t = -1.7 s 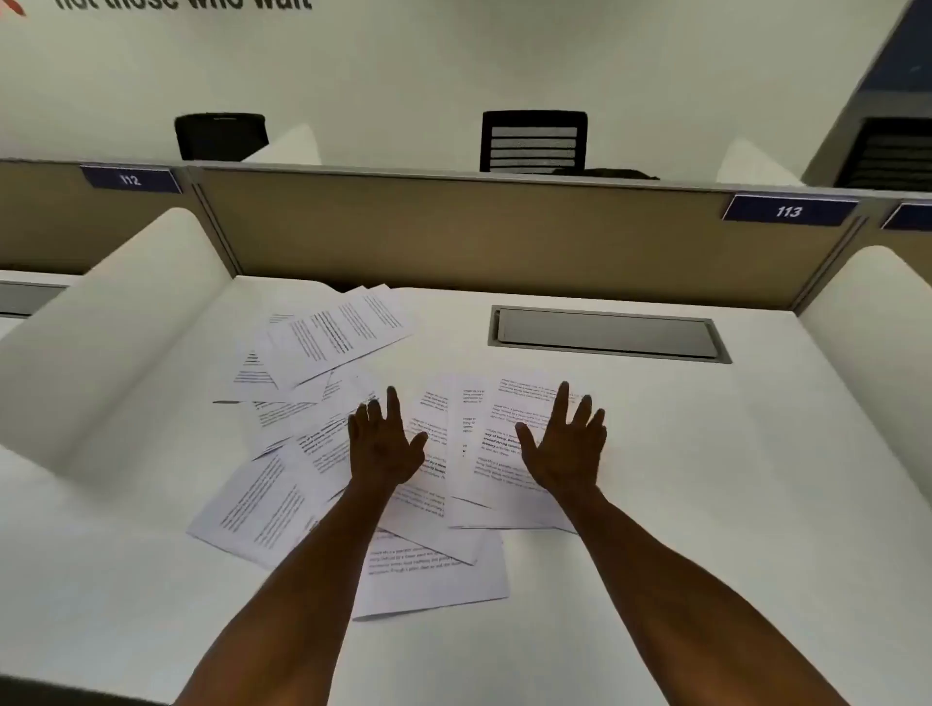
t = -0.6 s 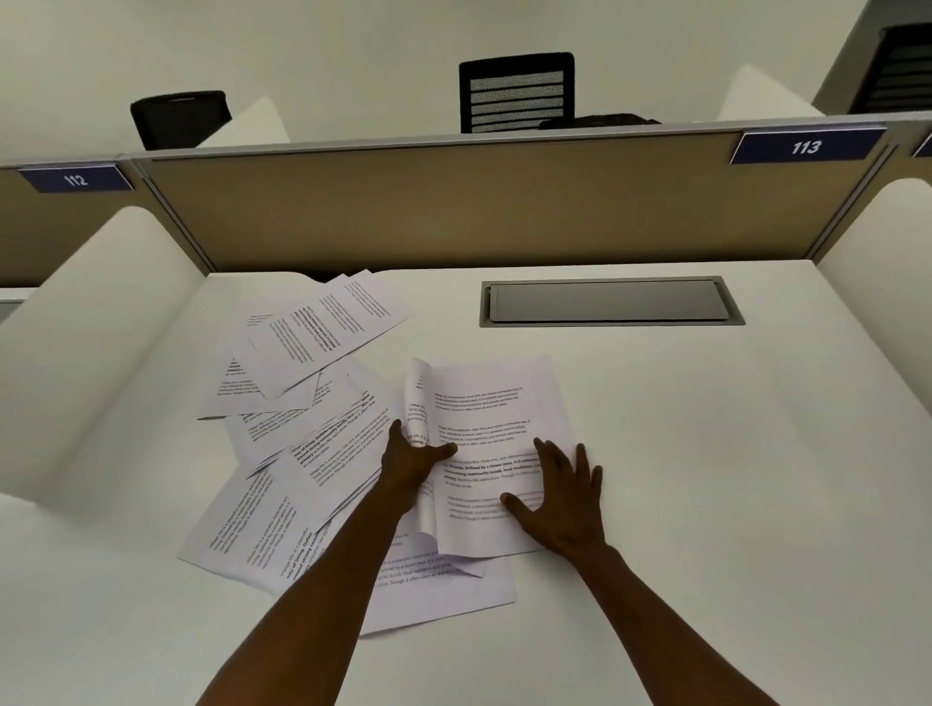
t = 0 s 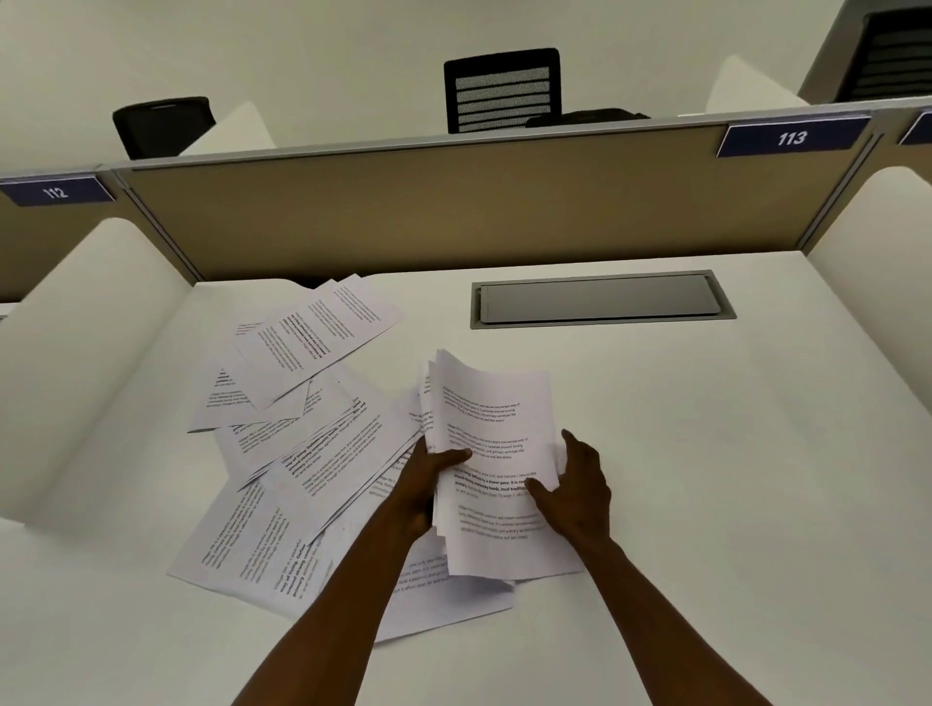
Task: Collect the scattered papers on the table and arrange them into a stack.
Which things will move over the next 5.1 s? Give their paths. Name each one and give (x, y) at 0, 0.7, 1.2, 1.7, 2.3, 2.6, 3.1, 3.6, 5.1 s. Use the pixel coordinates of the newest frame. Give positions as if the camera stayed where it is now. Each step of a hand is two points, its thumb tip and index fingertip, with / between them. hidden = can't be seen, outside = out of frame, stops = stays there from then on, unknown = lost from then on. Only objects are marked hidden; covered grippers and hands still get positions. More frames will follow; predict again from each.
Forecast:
printed paper sheets: (499, 469) (536, 465) (601, 479) (595, 470) (595, 470) (595, 470) (595, 470) (595, 470) hidden
printed paper sheets: (342, 448) (342, 448) (342, 448) (338, 448) (365, 451) (423, 485) (592, 450) (594, 467) (594, 467)
printed paper sheets: hidden (414, 469) (414, 469) (414, 469) (414, 469) (414, 469) (414, 469) (406, 473) (373, 523)
left hand: (476, 459)/(467, 430) (505, 494)/(508, 452) (435, 466)/(396, 429) (384, 480)/(374, 433) (380, 492)/(389, 460) (452, 583)/(465, 543) (398, 490)/(356, 465) (408, 490)/(341, 447) (373, 514)/(345, 471)
right hand: (526, 481)/(567, 434) (595, 451)/(569, 442) (633, 473)/(650, 451) (621, 461)/(671, 426) (499, 440)/(475, 469) (479, 480)/(473, 459) (642, 473)/(657, 433) (580, 489)/(613, 449) (447, 500)/(487, 451)

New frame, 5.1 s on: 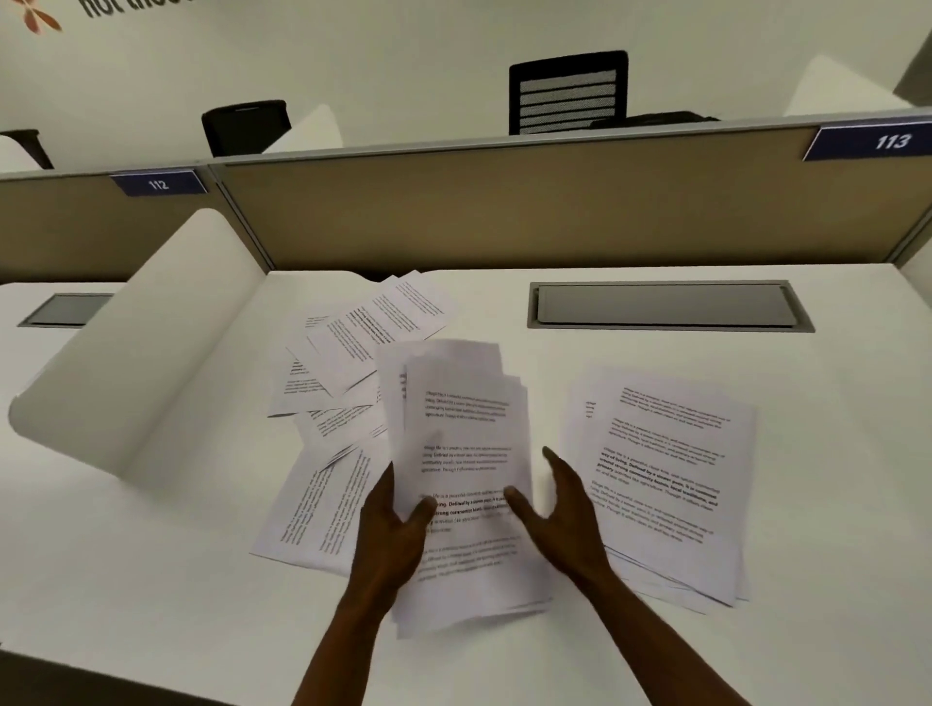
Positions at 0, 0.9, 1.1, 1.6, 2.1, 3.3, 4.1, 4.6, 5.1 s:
printed paper sheets: (463, 492) (632, 456) (658, 477) (578, 475) (585, 485) (564, 445) stops
printed paper sheet: (317, 509) (317, 509) (317, 509) (317, 509) (317, 509) (318, 505) (234, 502) stops
printed paper sheets: (342, 422) (342, 422) (342, 422) (342, 422) (342, 422) (342, 422) (288, 399) (275, 411) (249, 448)
stack of printed paper sheets: (373, 326) (373, 326) (373, 326) (373, 326) (373, 326) (373, 326) (373, 326) (373, 326) (348, 330)
left hand: (434, 496)/(408, 453) (594, 471)/(589, 439) (619, 483)/(593, 441) (541, 470)/(505, 441) (551, 469)/(513, 443) (360, 558)/(352, 506) (317, 436)/(294, 432) (297, 424)/(285, 418) (265, 487)/(234, 461)
right hand: (505, 490)/(544, 447) (668, 459)/(699, 437) (690, 472)/(713, 463) (605, 484)/(665, 444) (621, 490)/(657, 443) (474, 486)/(481, 436) (365, 445)/(381, 401) (359, 462)/(374, 434) (308, 421)/(328, 376)

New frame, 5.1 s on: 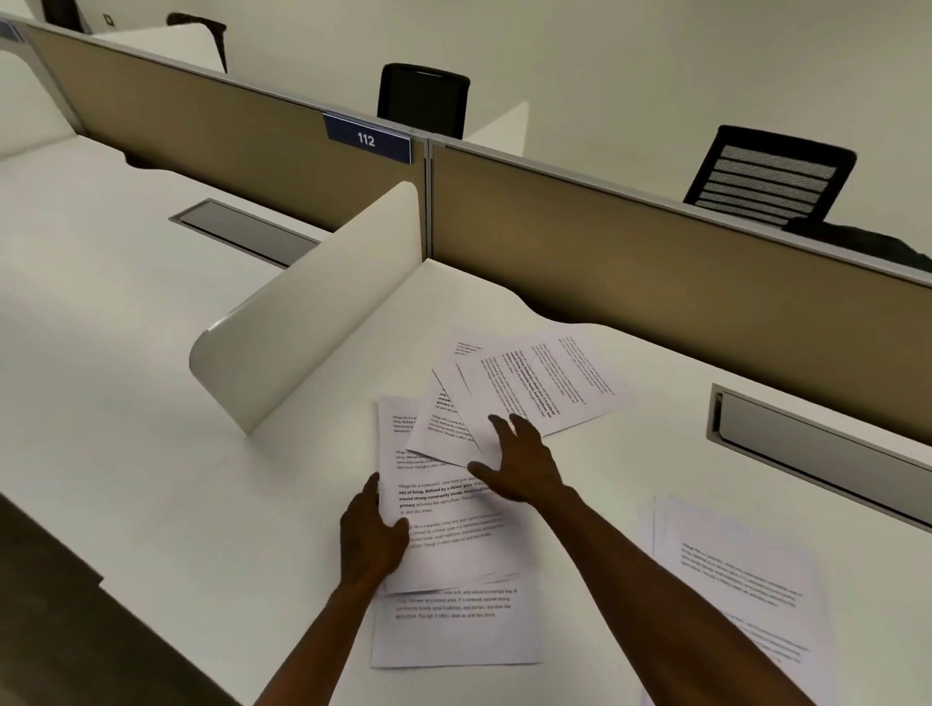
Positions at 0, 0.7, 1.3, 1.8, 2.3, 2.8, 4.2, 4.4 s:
printed paper sheets: (451, 509) (433, 555) (463, 559) (463, 559) (463, 559) hidden hidden hidden
stack of printed paper sheets: (539, 381) (492, 413) (492, 428) (500, 418) (497, 423) (479, 466) (471, 522) (470, 528)
left hand: (406, 521)/(377, 474) (408, 532)/(394, 488) (455, 526)/(418, 475) (477, 439)/(428, 425) (449, 442)/(422, 410) (441, 517)/(418, 493) (436, 508)/(414, 468) (431, 515)/(421, 475)
right hand: (470, 466)/(495, 417) (465, 515)/(482, 498) (493, 478)/(541, 445) (491, 482)/(534, 450) (508, 465)/(541, 447) (488, 473)/(530, 441) (510, 504)/(536, 481) (512, 509)/(529, 502)

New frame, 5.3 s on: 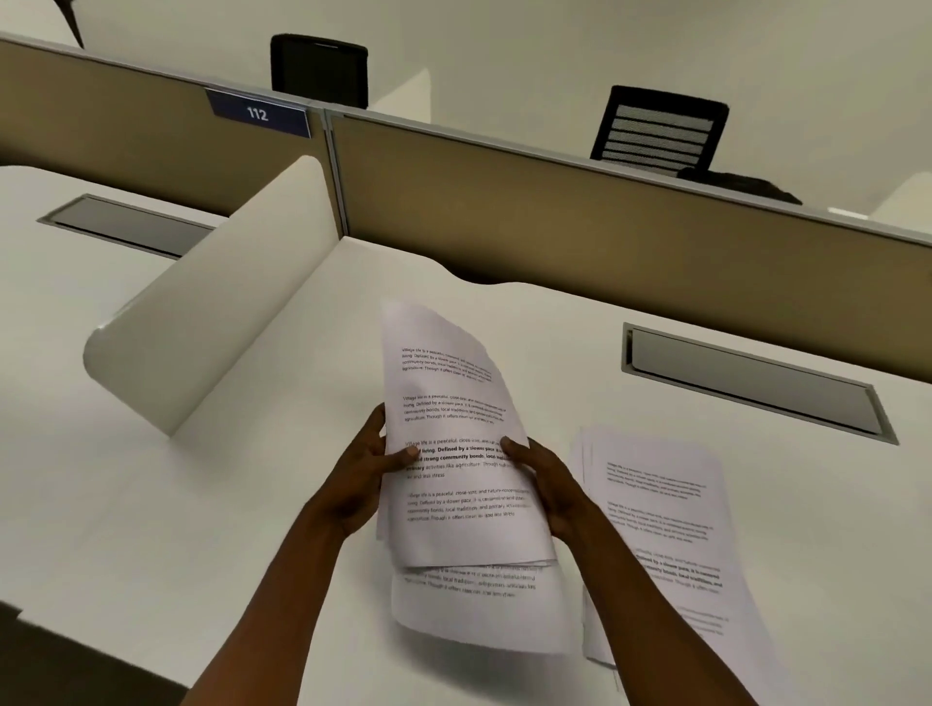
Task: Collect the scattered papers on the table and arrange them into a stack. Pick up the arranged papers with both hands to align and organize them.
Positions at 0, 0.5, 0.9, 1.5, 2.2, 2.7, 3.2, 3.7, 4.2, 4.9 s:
stack of printed paper sheets: (459, 451) (504, 383) (503, 394) (507, 446) (663, 535) (673, 555) (670, 566) (673, 558) (685, 511) (684, 495)
left hand: (423, 452)/(416, 405) (444, 410)/(445, 368) (447, 428)/(439, 382) (451, 451)/(451, 420) (620, 525)/(606, 487) (650, 555)/(602, 508) (641, 524)/(602, 509) (658, 530)/(630, 517) (645, 520)/(641, 486) (654, 508)/(618, 461)
right hand: (496, 443)/(489, 439) (557, 411)/(567, 379) (552, 418)/(566, 393) (549, 467)/(567, 444) (707, 533)/(713, 507) (696, 534)/(745, 538) (682, 543)/(735, 525) (686, 545)/(727, 524) (734, 507)/(727, 485) (743, 509)/(748, 491)

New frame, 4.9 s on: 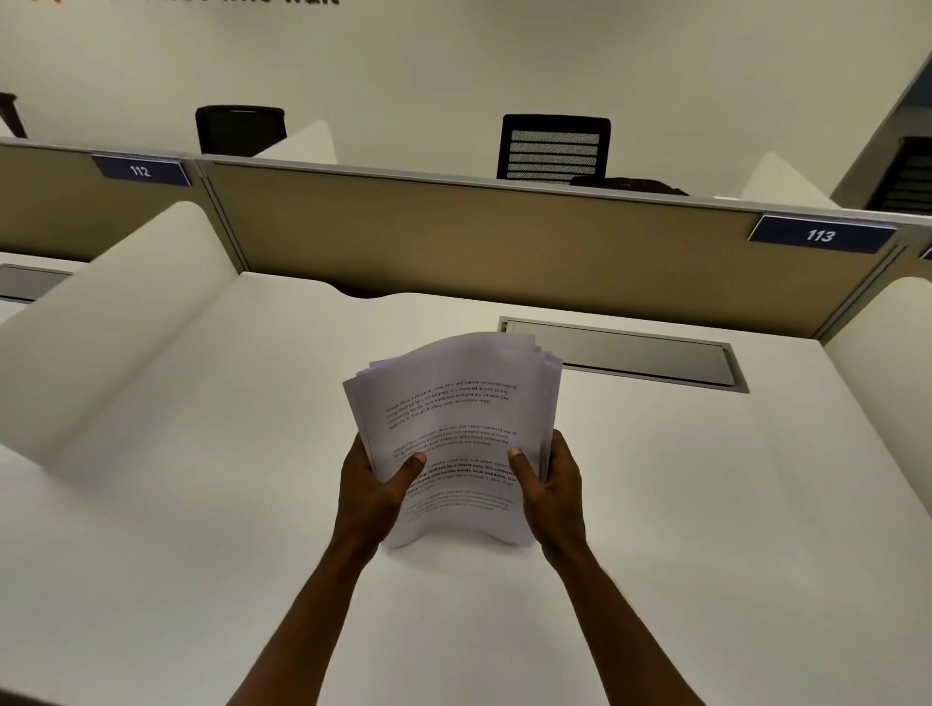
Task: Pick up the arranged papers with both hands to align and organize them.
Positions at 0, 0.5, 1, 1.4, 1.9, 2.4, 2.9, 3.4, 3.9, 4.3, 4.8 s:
stack of printed paper sheets: (459, 441) (461, 447) (464, 438) (446, 445) (440, 434) (435, 433) (423, 447) (425, 444) (432, 451) (439, 453) (437, 458)
left hand: (425, 455)/(401, 419) (422, 460)/(392, 416) (427, 468)/(405, 430) (402, 469)/(381, 431) (388, 457)/(383, 434) (387, 416)/(301, 346) (360, 405)/(364, 406) (346, 449)/(344, 433) (345, 453)/(341, 432) (361, 460)/(355, 438) (366, 459)/(335, 422)
right hand: (512, 447)/(520, 431) (514, 453)/(528, 427) (497, 464)/(512, 434) (491, 465)/(510, 440) (488, 466)/(493, 442) (507, 450)/(499, 440) (518, 439)/(542, 394) (502, 462)/(511, 441) (506, 469)/(519, 442) (505, 474)/(526, 449) (511, 479)/(525, 448)

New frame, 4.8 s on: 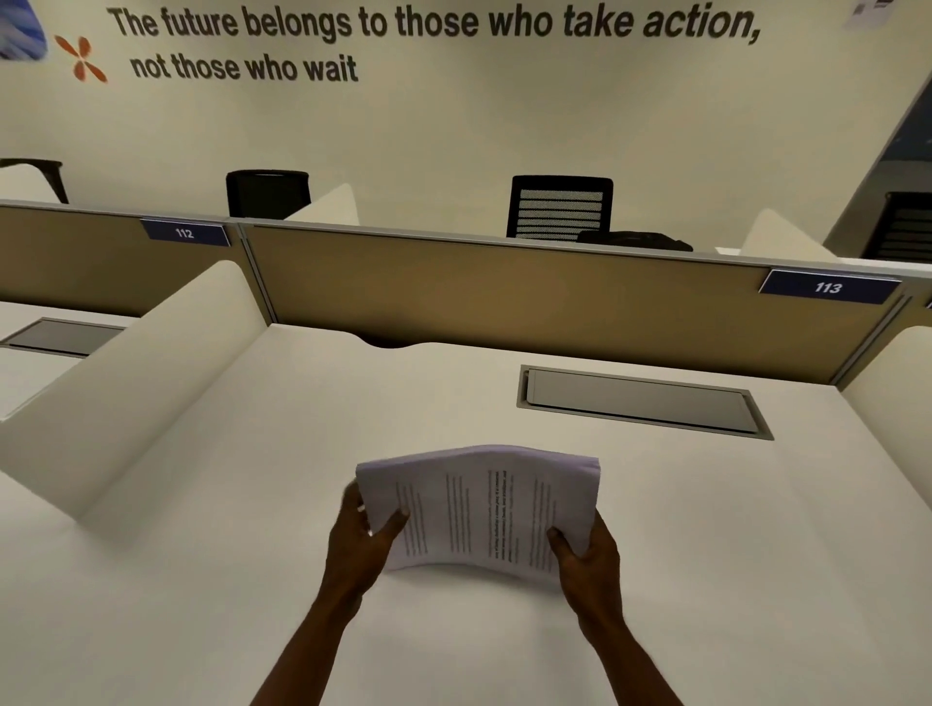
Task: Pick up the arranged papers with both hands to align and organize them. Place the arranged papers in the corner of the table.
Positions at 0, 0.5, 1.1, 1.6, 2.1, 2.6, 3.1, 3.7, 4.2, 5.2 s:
stack of printed paper sheets: (478, 509) (474, 489) (469, 490) (478, 486) (470, 465) (460, 465) (457, 469) (464, 505) (458, 504) (386, 472)
left hand: (408, 510)/(377, 473) (459, 443)/(464, 445) (432, 485)/(431, 476) (427, 506)/(429, 493) (424, 455)/(352, 390) (419, 441)/(402, 376) (382, 447)/(385, 449) (392, 505)/(390, 494) (385, 512)/(382, 499) (347, 528)/(343, 515)
right hand: (551, 530)/(564, 498) (541, 455)/(537, 439) (511, 485)/(523, 468) (512, 518)/(520, 494) (528, 491)/(525, 478) (525, 465)/(525, 456) (551, 456)/(588, 419) (531, 516)/(542, 490) (522, 517)/(540, 487) (428, 499)/(445, 467)

